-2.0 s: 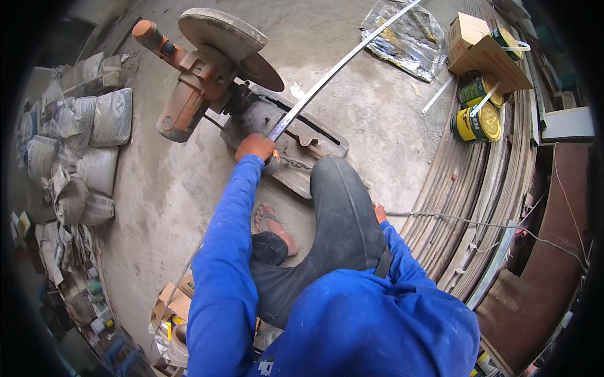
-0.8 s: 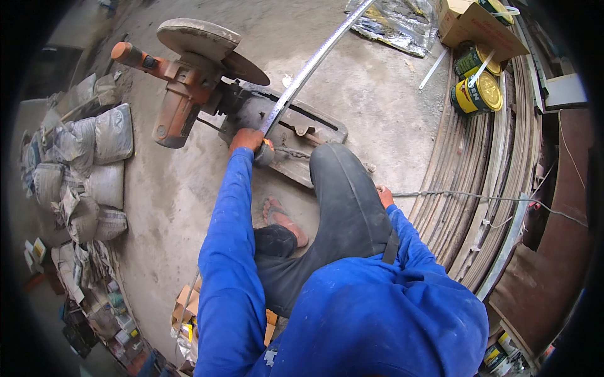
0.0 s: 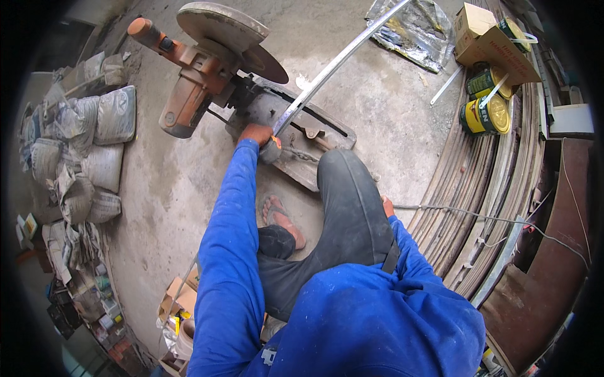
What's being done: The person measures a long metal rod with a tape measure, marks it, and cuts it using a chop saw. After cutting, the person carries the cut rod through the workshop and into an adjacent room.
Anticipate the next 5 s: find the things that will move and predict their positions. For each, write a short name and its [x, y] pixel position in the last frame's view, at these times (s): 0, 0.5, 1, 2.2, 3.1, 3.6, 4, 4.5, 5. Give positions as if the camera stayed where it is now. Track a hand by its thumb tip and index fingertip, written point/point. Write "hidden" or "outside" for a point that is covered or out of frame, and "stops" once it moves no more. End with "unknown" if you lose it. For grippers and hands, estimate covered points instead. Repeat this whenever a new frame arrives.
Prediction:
orange and grey tape measure: [271, 150] [273, 152] [273, 154] [276, 153] [278, 156] [275, 154] [260, 151] [315, 141] [331, 176]
left hand: [268, 133]/[262, 135] [268, 135]/[262, 135] [269, 136]/[263, 136] [271, 135]/[264, 137] [274, 137]/[265, 138] [271, 135]/[265, 138] [270, 131]/[275, 139] [331, 114]/[341, 128] [345, 147]/[355, 164]
right hand: [373, 197]/[375, 198] [372, 197]/[374, 199] [370, 199]/[373, 199] [370, 200]/[373, 200] [370, 203]/[372, 200] [379, 190]/[384, 186] [357, 71]/[345, 76] [401, 7]/[402, 4] [413, 24]/[420, 16]

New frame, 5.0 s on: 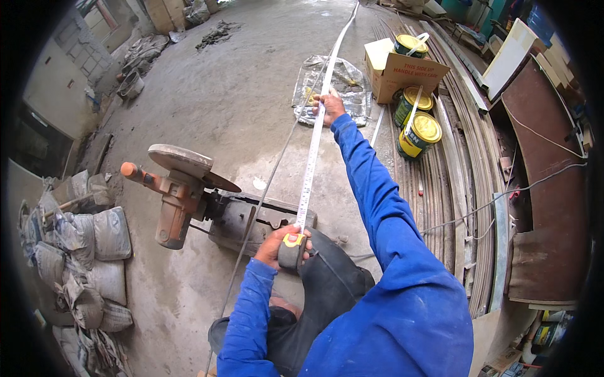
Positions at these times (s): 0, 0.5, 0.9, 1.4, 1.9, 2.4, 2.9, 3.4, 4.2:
orange and grey tape measure: [292, 251] [301, 293] [290, 303] [293, 297] [238, 321] [263, 356] hidden hidden hidden
long thin metal rod: [265, 191] [265, 191] [265, 191] [265, 191] [265, 191] [265, 191] [265, 191] [265, 191] [234, 251]
left hand: [294, 226]/[307, 236] [303, 274]/[311, 283] [295, 280]/[306, 292] [289, 273]/[301, 284] [219, 298]/[241, 295] [248, 346]/[252, 344] [267, 322]/[264, 321] [226, 312]/[218, 309] [226, 324]/[222, 330]
right hand: [320, 100]/[323, 89] [322, 141]/[323, 135] [313, 168]/[308, 166] [291, 205]/[285, 203] [277, 282]/[264, 267] [281, 250]/[277, 239] [177, 193]/[163, 176] [280, 253]/[277, 243] [273, 240]/[273, 231]

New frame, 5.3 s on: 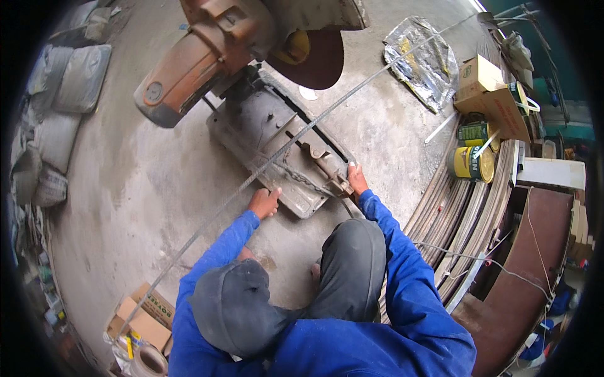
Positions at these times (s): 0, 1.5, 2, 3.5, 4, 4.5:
orange chop saw: [255, 80] [250, 80] [242, 80] stops
grey power cord: [425, 245] [425, 245] [325, 209] [288, 190] [280, 187] [287, 189]
left hand: [279, 190]/[274, 197] [247, 182]/[243, 185] [183, 259]/[187, 244] [163, 261]/[172, 246] [196, 249]/[207, 237] [219, 249]/[225, 238]
right hand: [350, 162]/[352, 162] [331, 172]/[340, 170] [268, 184]/[278, 170] [272, 185]/[274, 176] [276, 182]/[277, 174] [276, 181]/[278, 173]

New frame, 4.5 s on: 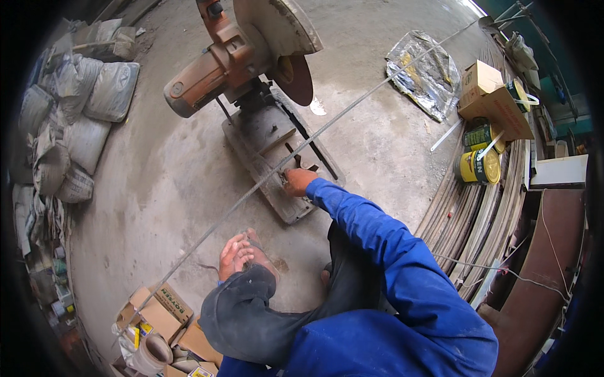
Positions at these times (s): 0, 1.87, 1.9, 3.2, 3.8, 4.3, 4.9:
orange chop saw: [257, 94] [257, 94] [257, 94] [257, 94] [257, 94] [262, 106] [259, 104]
grey power cord: [297, 193] [318, 206] [318, 206] [263, 195] [326, 219] [268, 202] [266, 200]
left hand: [234, 244]/[240, 236] [240, 242]/[247, 237] [240, 243]/[247, 237] [246, 234]/[251, 230] [283, 226]/[286, 223] [291, 225]/[295, 221] [293, 221]/[296, 220]
right hand: [288, 187]/[290, 180] [297, 188]/[302, 181] [297, 188]/[303, 183] [273, 200]/[275, 198] [273, 205]/[273, 204] [279, 210]/[277, 205] [275, 209]/[279, 203]

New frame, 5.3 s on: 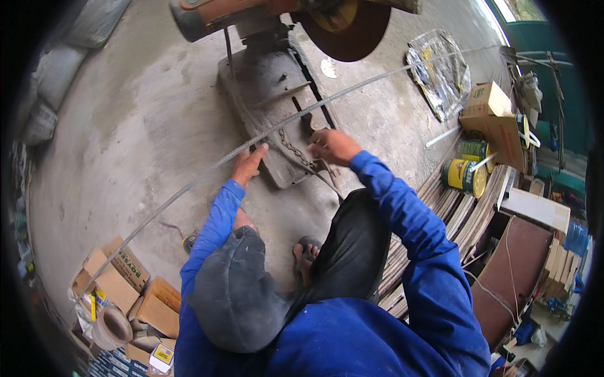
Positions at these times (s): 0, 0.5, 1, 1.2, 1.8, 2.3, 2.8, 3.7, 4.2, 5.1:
orange chop saw: [278, 52] [268, 45] [266, 42] [269, 36] [277, 37] [275, 32] [286, 34] [281, 37] stops
left hand: [264, 149]/[253, 146] [257, 149]/[247, 147] [253, 168]/[257, 153] [276, 146]/[263, 152] [260, 150]/[251, 145] [258, 116]/[240, 106] [253, 119]/[237, 107] [234, 217]/[233, 207] [231, 218]/[228, 209] [199, 227]/[202, 216]
right hand: [311, 149]/[316, 143] [321, 148]/[327, 154] [323, 153]/[314, 159] [339, 143]/[331, 155] [353, 130]/[359, 135] [350, 121]/[356, 125] [345, 140]/[352, 144] [346, 142]/[353, 135] [351, 184]/[352, 173] [374, 151]/[364, 148]

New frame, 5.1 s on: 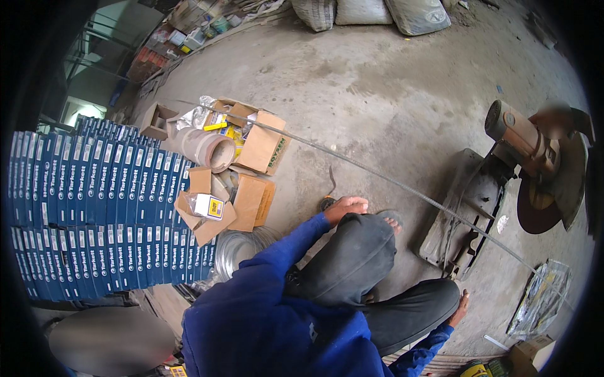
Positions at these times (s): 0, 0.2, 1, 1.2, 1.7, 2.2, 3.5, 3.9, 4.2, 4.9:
long thin metal rod: [425, 198] [425, 198] [425, 198] [425, 198] [425, 198] [425, 198] [434, 218] [439, 230] [451, 252] [417, 237]
left hand: [365, 205]/[367, 203] [365, 213]/[375, 203] [369, 258]/[376, 242] [349, 272]/[354, 248] [338, 294]/[347, 276] [379, 247]/[372, 237] [467, 229]/[456, 228] [490, 244]/[478, 242] [511, 257]/[498, 252] [321, 101]/[301, 116]
right hand: [467, 296]/[463, 290] [470, 295]/[470, 288] [385, 348]/[387, 347] [360, 363]/[357, 364] [329, 368]/[333, 369] [340, 358]/[349, 358] [350, 344]/[361, 345] [365, 343]/[376, 343] [420, 361]/[424, 359] unknown

